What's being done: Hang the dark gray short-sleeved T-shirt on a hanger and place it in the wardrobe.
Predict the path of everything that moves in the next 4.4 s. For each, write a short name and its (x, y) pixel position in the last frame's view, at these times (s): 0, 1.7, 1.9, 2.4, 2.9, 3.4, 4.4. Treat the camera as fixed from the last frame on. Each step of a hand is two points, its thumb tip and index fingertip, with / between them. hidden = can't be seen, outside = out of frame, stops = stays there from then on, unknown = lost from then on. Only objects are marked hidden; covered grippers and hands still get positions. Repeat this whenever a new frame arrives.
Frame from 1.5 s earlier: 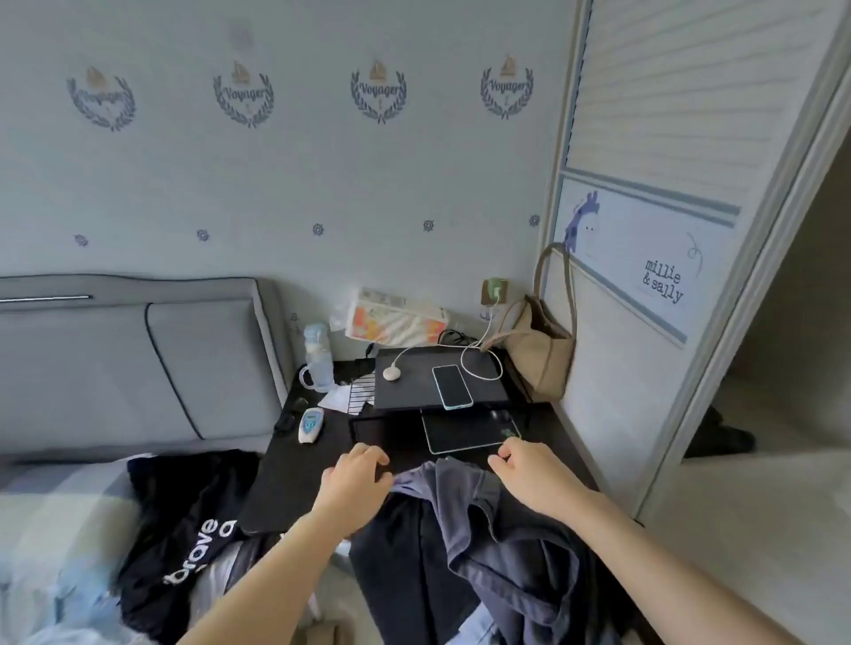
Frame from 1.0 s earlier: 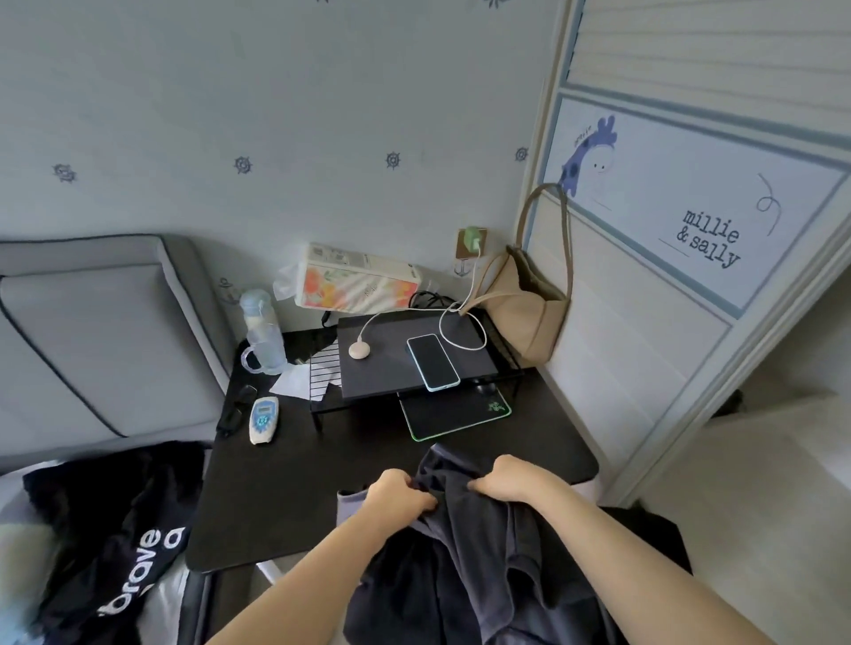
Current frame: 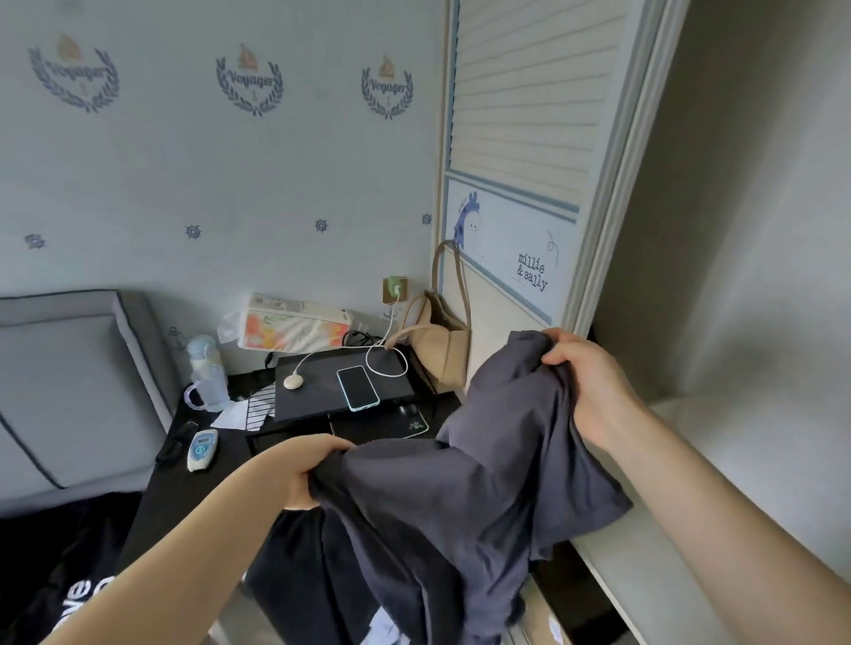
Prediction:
dark gray T-shirt: (472, 485) (582, 420) (591, 352) (506, 426) (534, 435) (658, 457) (736, 382)
left hand: (362, 459)/(362, 468) (538, 357)/(571, 277) (532, 342)/(535, 328) (511, 286)/(533, 308) (543, 255)/(530, 317) (502, 306)/(494, 314) (720, 246)/(685, 230)
right hand: (543, 366)/(525, 348) (642, 117)/(663, 103) outside (546, 308)/(539, 372) (664, 213)/(654, 245) outside outside

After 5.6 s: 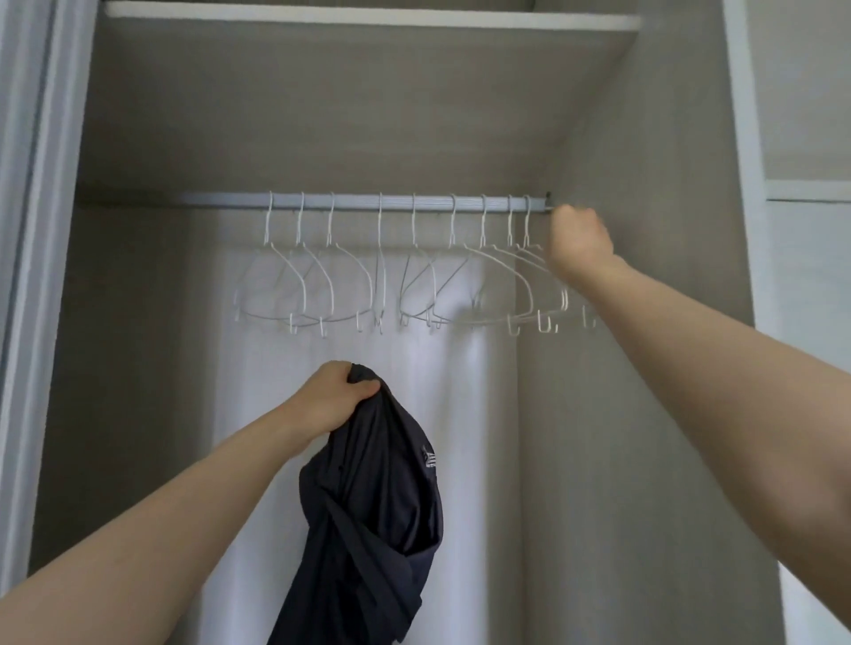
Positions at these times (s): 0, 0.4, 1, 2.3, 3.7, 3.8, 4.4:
dark gray T-shirt: (366, 519) (403, 490) (395, 501) outside outside outside outside
white wire hanger: (535, 277) (535, 274) (550, 257) (450, 567) (371, 595) (374, 559) (300, 571)
left hand: (373, 379)/(379, 393) (394, 394)/(397, 399) (396, 428)/(397, 412) (274, 590)/(269, 573) (350, 556)/(363, 549) (344, 542)/(359, 532) (230, 561)/(264, 551)
right hand: (560, 241)/(566, 226) (557, 251)/(561, 247) (564, 236)/(560, 245) (608, 572)/(596, 602) outside/(557, 595) outside outside

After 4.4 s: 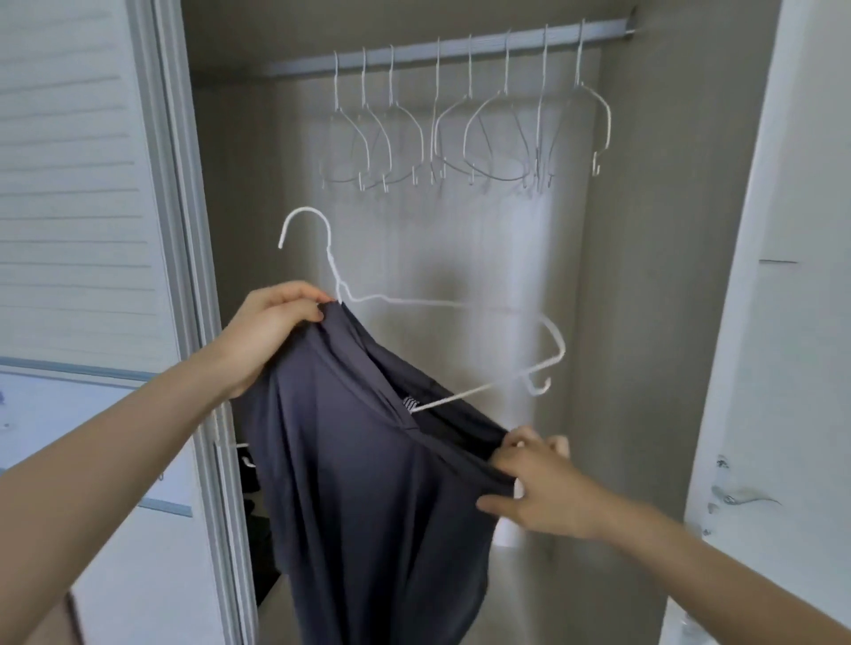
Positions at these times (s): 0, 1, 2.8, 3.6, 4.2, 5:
dark gray T-shirt: (372, 485) (451, 515) (538, 373) (575, 219) (570, 234) (577, 202)
white wire hanger: (370, 346) (449, 393) (570, 172) (594, 96) (591, 133) (589, 93)
left hand: (320, 316)/(337, 310) (344, 381)/(349, 387) (513, 337)/(513, 342) (560, 239)/(573, 235) (560, 255)/(579, 251) (572, 225)/(589, 218)
right hand: (477, 503)/(496, 491) (509, 373)/(492, 354) (584, 132)/(589, 151) (618, 97)/(622, 84) (630, 136)/(630, 126) (639, 84)/(633, 72)

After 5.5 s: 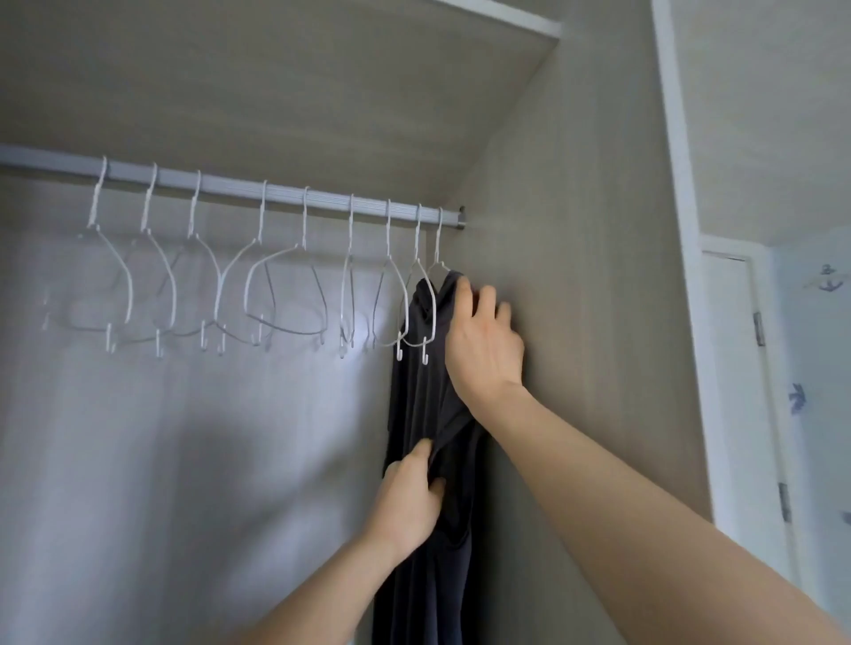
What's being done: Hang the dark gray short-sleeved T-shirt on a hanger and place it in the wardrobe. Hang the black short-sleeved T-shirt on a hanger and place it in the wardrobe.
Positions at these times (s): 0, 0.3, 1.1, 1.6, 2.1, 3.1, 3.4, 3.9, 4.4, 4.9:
dark gray T-shirt: (432, 432) (462, 510) stops
left hand: (437, 479)/(446, 463) (398, 552)/(412, 509) unknown
right hand: (473, 328)/(473, 285) (454, 401)/(468, 335) unknown

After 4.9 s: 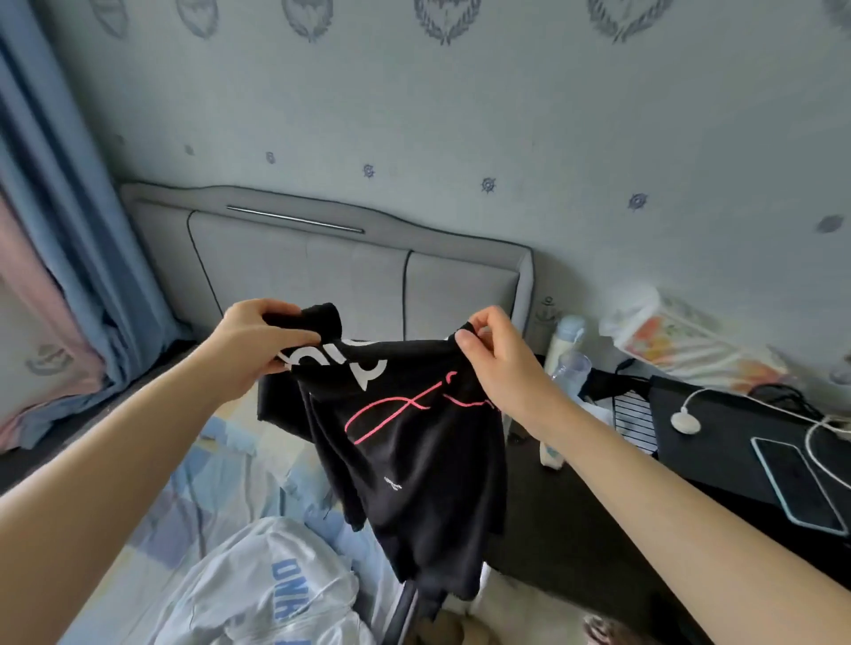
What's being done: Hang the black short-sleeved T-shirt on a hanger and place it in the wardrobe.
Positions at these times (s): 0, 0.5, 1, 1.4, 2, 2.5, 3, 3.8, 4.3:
black printed T-shirt: (412, 452) (426, 571) outside outside hidden hidden hidden hidden hidden
left hand: (313, 337)/(304, 316) (415, 368)/(423, 280) (517, 543)/(565, 329) unknown
right hand: (457, 327)/(462, 337) (537, 566)/(519, 536) (680, 578)/(609, 568) unknown

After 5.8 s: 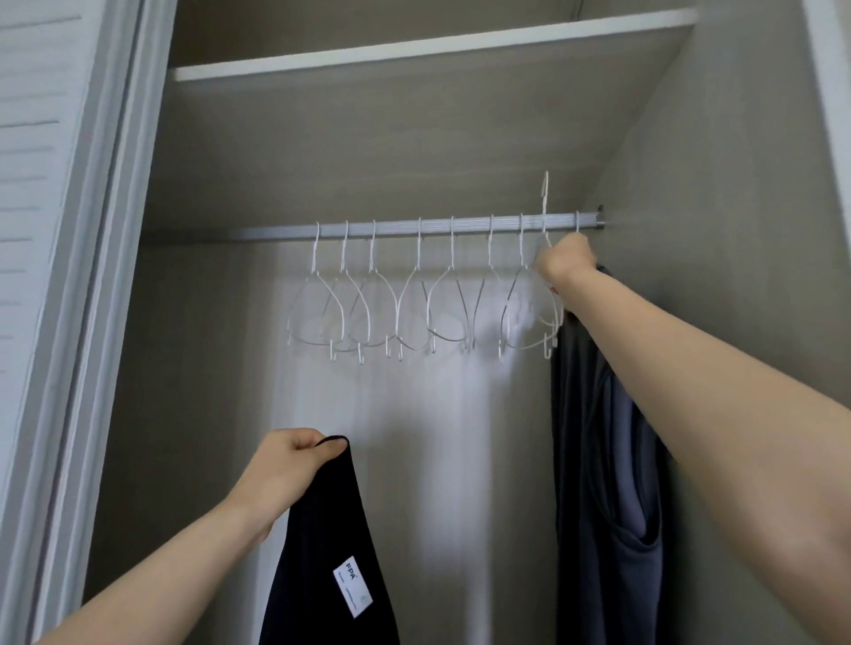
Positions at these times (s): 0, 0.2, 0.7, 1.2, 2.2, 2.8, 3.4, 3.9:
black printed T-shirt: (326, 559) (322, 602) outside outside outside outside outside hidden
white wire hanger: (547, 286) (570, 297) (637, 411) outside outside outside outside outside
left hand: (344, 443)/(330, 470) (337, 446)/(325, 479) (317, 534)/(282, 586) (288, 574)/outside (367, 633)/(362, 595) (344, 595)/outside (341, 590)/outside (281, 553)/(260, 623)
right hand: (551, 254)/(555, 256) (571, 259)/(577, 256) (672, 391)/(646, 387) outside outside outside outside outside

